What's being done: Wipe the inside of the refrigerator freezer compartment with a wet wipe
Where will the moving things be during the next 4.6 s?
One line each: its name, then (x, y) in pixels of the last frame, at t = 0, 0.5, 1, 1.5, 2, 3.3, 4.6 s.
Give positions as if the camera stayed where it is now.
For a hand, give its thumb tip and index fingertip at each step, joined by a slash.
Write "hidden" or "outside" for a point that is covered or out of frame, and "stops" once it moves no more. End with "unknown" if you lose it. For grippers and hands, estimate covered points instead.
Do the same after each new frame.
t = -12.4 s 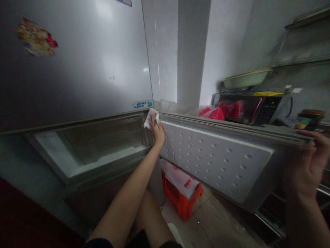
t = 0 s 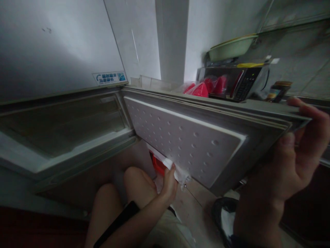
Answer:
white wet wipe: (175, 172) (183, 181) (193, 194) (167, 171) (172, 182) (209, 197) (232, 181)
gray freezer door: (188, 140) (188, 141) (184, 143) (183, 143) (183, 144) (187, 142) (186, 141)
right hand: (281, 137)/(307, 103) (280, 141)/(310, 104) (283, 152)/(317, 110) (285, 147)/(318, 111) (290, 153)/(323, 120) (294, 151)/(318, 121) (292, 148)/(318, 121)

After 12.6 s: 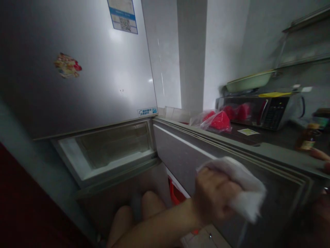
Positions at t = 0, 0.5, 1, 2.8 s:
white wet wipe: (238, 185) (203, 161) (153, 131) (180, 150)
left hand: (238, 196)/(233, 191) (202, 166)/(202, 163) (153, 128)/(154, 129) (182, 156)/(184, 153)

